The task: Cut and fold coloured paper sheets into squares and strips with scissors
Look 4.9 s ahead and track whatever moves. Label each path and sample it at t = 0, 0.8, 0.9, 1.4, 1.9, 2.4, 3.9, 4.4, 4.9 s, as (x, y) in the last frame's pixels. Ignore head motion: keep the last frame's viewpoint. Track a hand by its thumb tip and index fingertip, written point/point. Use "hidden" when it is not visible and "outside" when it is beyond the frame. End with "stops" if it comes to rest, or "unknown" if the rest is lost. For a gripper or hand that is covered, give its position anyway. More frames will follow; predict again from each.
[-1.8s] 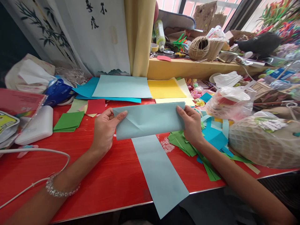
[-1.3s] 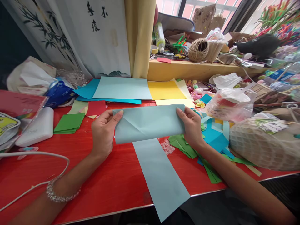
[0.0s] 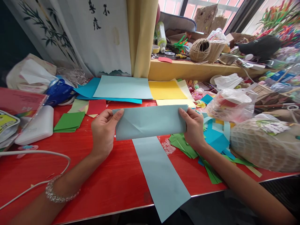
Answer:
left hand: (123, 110)/(120, 119) (124, 112)/(123, 118) (124, 112)/(123, 118) (125, 112)/(123, 117) (126, 113)/(124, 117) (126, 114)/(125, 115) (126, 113)/(125, 117) stops
right hand: (181, 110)/(176, 108) (180, 110)/(175, 110) (180, 110)/(175, 110) (180, 110)/(175, 109) (179, 110)/(175, 108) (179, 110)/(175, 108) (179, 110)/(174, 110) (179, 110)/(175, 110) (177, 110)/(175, 116)

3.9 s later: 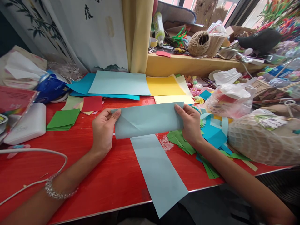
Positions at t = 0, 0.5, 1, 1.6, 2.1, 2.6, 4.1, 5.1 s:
folded light blue paper sheet: (148, 120) (148, 120) (147, 121) (143, 130) (144, 132) (144, 133) (153, 130) (158, 131)
left hand: (122, 110)/(121, 113) (121, 110)/(121, 114) (120, 109)/(120, 115) (121, 119)/(119, 124) (119, 123)/(123, 120) (128, 128)/(138, 125) (137, 140)/(139, 126) (138, 141)/(139, 126)
right hand: (177, 106)/(172, 106) (177, 105)/(173, 106) (175, 106)/(173, 112) (163, 117)/(173, 122) (163, 117)/(172, 122) (163, 117)/(172, 122) (152, 167)/(146, 147) (177, 154)/(171, 139)

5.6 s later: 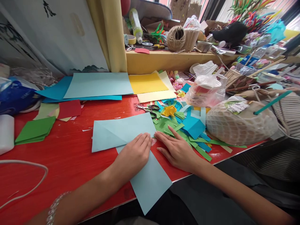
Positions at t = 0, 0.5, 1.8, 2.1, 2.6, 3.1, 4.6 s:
folded light blue paper sheet: (124, 133) (89, 145) (89, 145) (89, 145) hidden hidden hidden
light blue paper rectangle: (149, 178) (149, 178) (143, 141) (134, 130) (127, 131) (126, 134) (121, 121)
left hand: (144, 149)/(152, 140) (96, 169)/(111, 149) unknown
right hand: (160, 148)/(154, 135) (159, 146)/(154, 134) (185, 124)/(178, 124) (154, 116)/(153, 112) (150, 122)/(153, 110) (152, 124)/(153, 113) (150, 120)/(145, 117)

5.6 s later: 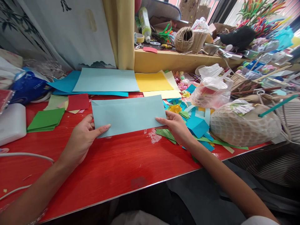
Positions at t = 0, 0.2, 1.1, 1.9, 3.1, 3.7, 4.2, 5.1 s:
folded light blue paper sheet: hidden hidden hidden hidden (117, 108) (117, 102) (93, 86) (79, 80)
light blue paper rectangle: (129, 116) (129, 116) (137, 153) (127, 136) (111, 118) (107, 113) (87, 99) (71, 88)
black-handled scissors: (153, 106) (153, 106) (153, 106) (153, 106) (151, 107) (152, 102) (147, 114) (142, 130)
left hand: (112, 124)/(107, 113) (112, 124)/(107, 114) (111, 142)/(116, 127) (109, 125)/(110, 124) (108, 122)/(109, 120) (104, 121)/(106, 119) (91, 114)/(92, 113) (85, 112)/(85, 110)
right hand: (158, 118)/(154, 112) (157, 118)/(154, 112) (137, 136)/(139, 146) (127, 127)/(127, 128) (156, 110)/(155, 108) (162, 102)/(154, 97) (143, 122)/(139, 118) (134, 139)/(134, 136)

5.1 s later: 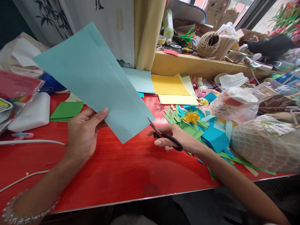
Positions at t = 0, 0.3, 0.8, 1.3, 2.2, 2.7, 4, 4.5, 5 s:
folded light blue paper sheet: (127, 79) (127, 78) (125, 75) (124, 75) (131, 85) (131, 87) (138, 91) (138, 91) (145, 98)
light blue paper rectangle: (99, 84) (99, 84) (96, 81) (96, 81) (109, 91) (109, 92) (119, 99) (119, 99) (126, 106)
left hand: (109, 109)/(108, 107) (109, 110)/(108, 107) (107, 109)/(107, 106) (107, 108)/(106, 106) (112, 112)/(113, 110) (112, 112)/(113, 111) (119, 117)/(119, 116) (118, 117)/(119, 116) (123, 119)/(123, 117)
right hand: (154, 144)/(151, 140) (153, 145)/(151, 141) (150, 144)/(156, 145) (149, 143)/(158, 145) (148, 142)/(158, 149) (147, 142)/(158, 148) (148, 142)/(158, 148) (147, 142)/(160, 147) (148, 142)/(159, 145)

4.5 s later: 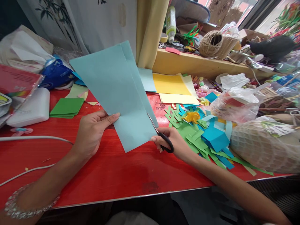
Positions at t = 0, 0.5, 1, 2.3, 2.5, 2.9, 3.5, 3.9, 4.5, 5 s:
folded light blue paper sheet: (140, 88) (146, 95) (146, 96) (150, 101) (151, 101) (151, 101) (153, 104) stops
light blue paper rectangle: (120, 96) (127, 103) (127, 103) (133, 111) (133, 112) (133, 113) stops
left hand: (119, 114)/(120, 113) (123, 116)/(124, 114) (124, 116)/(125, 115) (127, 120)/(128, 117) (127, 121)/(128, 117) (128, 121)/(129, 117) (129, 122)/(130, 119) (130, 123)/(131, 120) stops
right hand: (148, 140)/(160, 145) (148, 139)/(160, 143) (148, 139)/(158, 143) (150, 136)/(162, 143) (149, 138)/(162, 142) (149, 137)/(160, 143) (150, 138)/(159, 142) (151, 134)/(165, 140) stops

